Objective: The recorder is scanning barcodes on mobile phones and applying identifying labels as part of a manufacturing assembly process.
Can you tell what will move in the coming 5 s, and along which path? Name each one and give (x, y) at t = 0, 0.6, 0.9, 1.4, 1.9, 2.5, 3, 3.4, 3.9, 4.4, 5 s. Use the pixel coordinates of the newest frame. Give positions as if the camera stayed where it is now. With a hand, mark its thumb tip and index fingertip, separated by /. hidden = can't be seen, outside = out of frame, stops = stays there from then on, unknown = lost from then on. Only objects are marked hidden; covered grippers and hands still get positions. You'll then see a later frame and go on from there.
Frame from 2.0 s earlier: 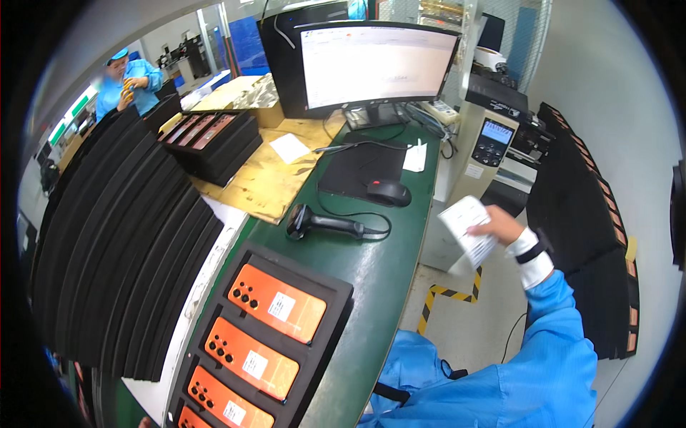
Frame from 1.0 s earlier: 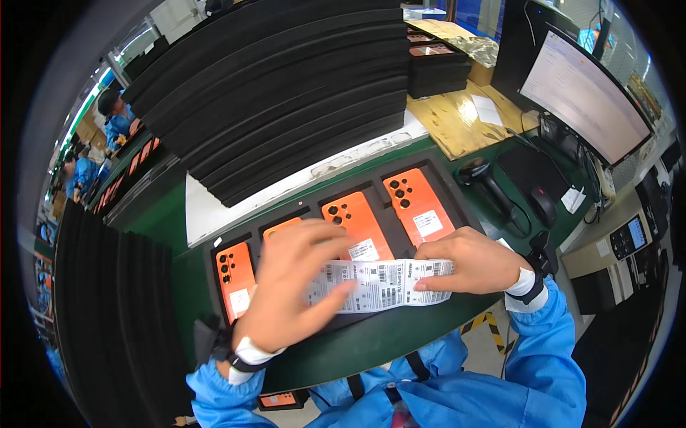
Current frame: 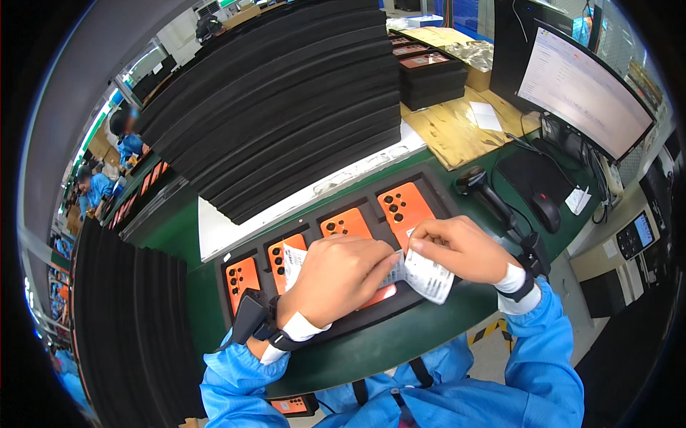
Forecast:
orange phone: (346, 228) (346, 228) (346, 228) (346, 228) (346, 228) (346, 228) (346, 228) (345, 227) (338, 228) (363, 276) (363, 276)
white barcode label strip: (384, 274) (411, 281) (400, 283) (396, 281) (355, 269) (358, 286) (357, 289) (363, 307) (347, 309) (349, 258) (344, 271)
white barcode label: (429, 276) (466, 202) (416, 201) (416, 195) hidden hidden hidden hidden hidden hidden hidden
white barcode label: hidden hidden hidden hidden hidden hidden (434, 232) (391, 217) (369, 223) (349, 220) hidden
left hand: (391, 261)/(385, 259) (445, 257)/(441, 256) (419, 266)/(413, 266) (416, 263)/(408, 260) (354, 256)/(338, 254) (358, 267)/(355, 262) (360, 264)/(358, 261) (376, 286)/(381, 280) (367, 287)/(372, 282) (345, 255)/(340, 248) (347, 262)/(346, 249)
right hand: (419, 252)/(415, 246) (480, 199)/(479, 197) (431, 203)/(425, 196) (424, 206)/(417, 186) (396, 263)/(403, 252) (372, 256)/(380, 252) (437, 227)/(433, 207) (407, 220)/(402, 203) (380, 245)/(364, 224) (382, 255)/(385, 246) (351, 246)/(355, 242)

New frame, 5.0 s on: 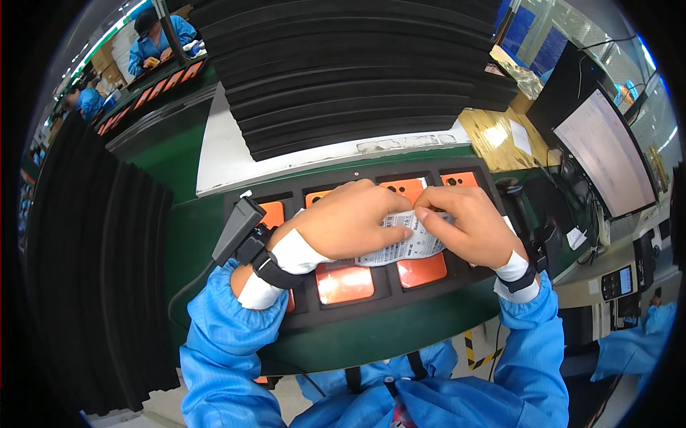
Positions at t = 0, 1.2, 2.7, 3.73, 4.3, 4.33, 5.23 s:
orange phone: (343, 276) (333, 201) (334, 253) stops
orange phone: (272, 217) (272, 217) (267, 272) (269, 272) (266, 270) (263, 270) (266, 259)
white barcode label strip: (399, 242) (353, 271) (335, 212) (336, 215) (331, 214) (325, 217) (288, 225)
white barcode label: hidden (393, 213) hidden hidden hidden hidden (362, 208)
left hand: (407, 232)/(400, 218) (368, 248)/(363, 241) (277, 229)/(283, 235) (278, 233)/(282, 238) (273, 226)/(277, 233) (270, 223)/(274, 231) (231, 259)/(229, 224)
right hand: (423, 216)/(419, 213) (412, 208)/(400, 190) (359, 213)/(351, 201) (360, 219)/(355, 206) (352, 220)/(346, 207) (347, 221)/(342, 208) (458, 214)/(455, 194)

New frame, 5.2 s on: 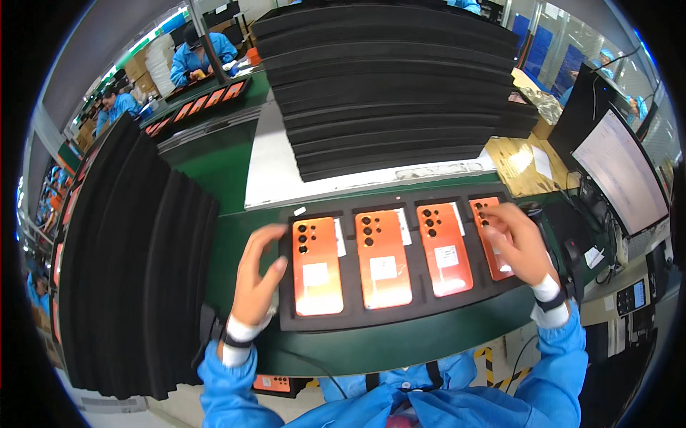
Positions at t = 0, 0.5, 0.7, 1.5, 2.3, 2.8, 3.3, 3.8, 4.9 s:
black foam phone tray: (413, 259) (423, 261) (463, 141) (407, 1) hidden hidden hidden hidden hidden
orange phone: (492, 238) (518, 233) (569, 134) (480, 9) hidden hidden hidden hidden hidden
orange phone: (444, 249) (464, 253) (520, 134) outside hidden hidden hidden hidden hidden
orange phone: (383, 259) (391, 265) (429, 127) outside hidden hidden hidden hidden hidden
orange phone: (317, 266) (306, 271) (271, 136) outside hidden hidden hidden hidden hidden
black barcode scanner: hidden hidden (589, 226) (589, 226) (540, 220) (512, 247) (513, 243) (484, 252) (342, 265)
white barcode label strip: (340, 238) (338, 238) (330, 89) hidden hidden hidden hidden hidden hidden
white barcode label: (508, 219) (524, 204) hidden hidden hidden hidden hidden hidden hidden
white barcode label: (459, 219) (472, 218) (516, 98) hidden hidden hidden hidden hidden hidden
white barcode label: (404, 227) (408, 231) (430, 94) hidden hidden hidden hidden hidden hidden
left hand: (284, 264)/(284, 233) (282, 324)/(261, 267) (171, 217)/(198, 140) (273, 5)/(285, 24) (292, 219)/(301, 215) (286, 211)/(303, 210) (270, 209)/(306, 208) (277, 209)/(307, 209) (291, 207)/(317, 209)
right hand: (488, 234)/(486, 216) (553, 264)/(546, 229) (619, 173)/(593, 143) (510, 38)/(526, 39) (532, 236)/(539, 204) (520, 280)/(518, 235) (527, 272)/(527, 226) (499, 277)/(496, 228) (379, 286)/(359, 233)

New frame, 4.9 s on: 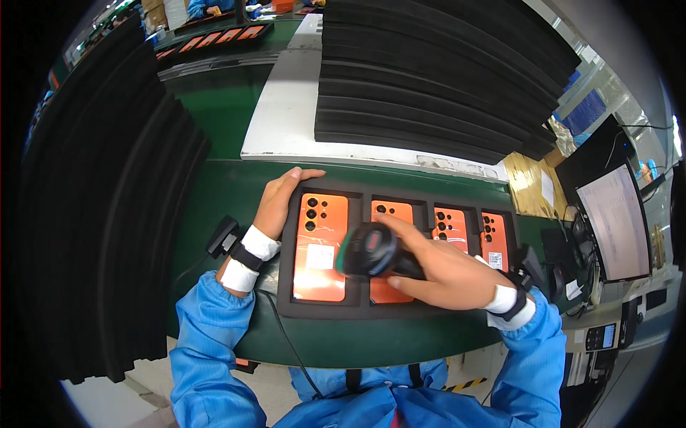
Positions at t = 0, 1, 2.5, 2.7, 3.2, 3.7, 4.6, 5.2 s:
black barcode scanner: (377, 253) (526, 234) hidden hidden hidden (530, 241) stops
left hand: (298, 168)/(324, 176) (296, 170)/(317, 177) (288, 174)/(298, 167) (288, 162)/(299, 151) outside outside (403, 296)/(395, 271) (372, 206)/(379, 192)
right hand: (395, 279)/(381, 214) (519, 248)/(528, 217) (507, 208)/(496, 196) (506, 208)/(497, 197) (505, 207)/(496, 196) (506, 207)/(497, 196) (497, 211)/(490, 199) (492, 209)/(486, 199)

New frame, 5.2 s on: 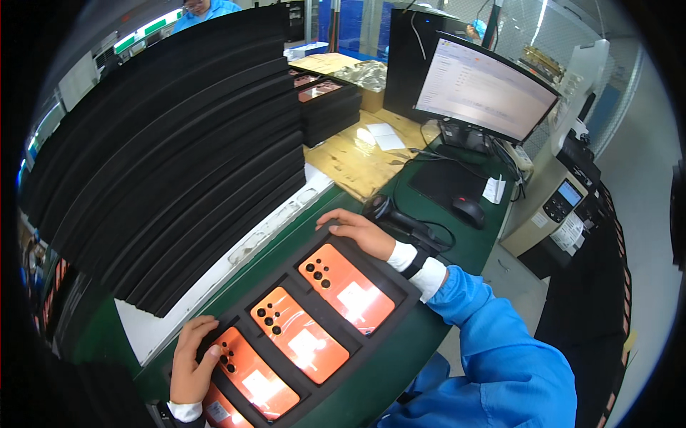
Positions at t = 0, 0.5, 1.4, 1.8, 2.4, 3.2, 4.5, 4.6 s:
white barcode label strip: (568, 232) (568, 232) (568, 232) (568, 232) (568, 232) (556, 242) (343, 397) (325, 396)
left hand: (218, 350)/(216, 330) (218, 353)/(208, 324) (219, 353)/(209, 324) (218, 353)/(209, 324) (217, 351)/(209, 322) (217, 352)/(206, 320) (274, 400)/(271, 387) (243, 412)/(237, 397)
right hand: (330, 229)/(318, 224) (326, 229)/(315, 225) (326, 230)/(314, 224) (326, 229)/(314, 225) (334, 231)/(323, 216) (577, 228)/(584, 230) (358, 391)/(336, 374) (362, 366)/(354, 354)

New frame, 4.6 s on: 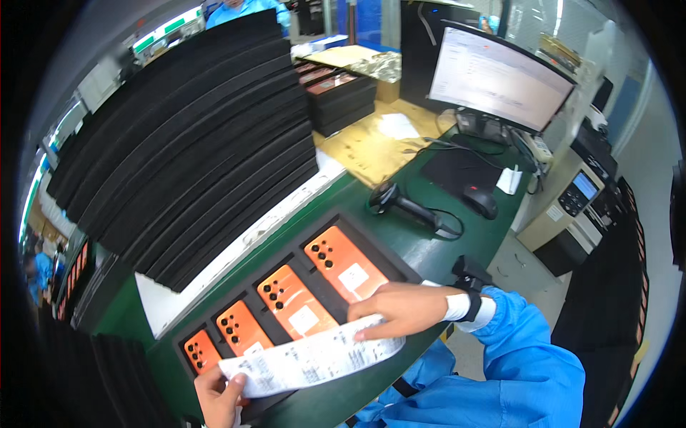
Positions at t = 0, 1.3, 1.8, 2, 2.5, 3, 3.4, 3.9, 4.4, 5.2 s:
orange phone: (345, 265) (345, 265) (334, 246) (350, 257) (343, 265) (342, 252) stops
orange phone: (296, 305) (296, 305) (296, 305) (296, 305) (296, 305) (296, 305) (296, 305) (296, 305) (286, 284) (289, 293)
white barcode label strip: (311, 361) (341, 313) (366, 309) (369, 310) (351, 322) (324, 341) (290, 352) (290, 353) (298, 361) (248, 374)
white barcode label: hidden (393, 285) (396, 236) (373, 234) (347, 243) (350, 230) (350, 230) (350, 230) (350, 230) hidden
white barcode label: hidden hidden hidden hidden hidden hidden hidden (355, 320) (369, 269) (303, 273)
left hand: (244, 377)/(242, 363) (349, 303)/(341, 303) (376, 285)/(373, 280) (364, 290)/(351, 294) (354, 298)/(343, 301) (342, 306)/(331, 306) (317, 322)/(310, 317) (319, 327)/(310, 321) (339, 324)/(340, 314) (310, 333)/(311, 323)
right hand: (359, 343)/(356, 331) (405, 276)/(400, 270) (408, 232)/(405, 224) (392, 230)/(380, 220) (362, 266)/(346, 245) (360, 300)/(345, 277) (348, 314)/(346, 302) (331, 300)/(334, 297) (372, 253)/(366, 241) (311, 278)/(301, 265)

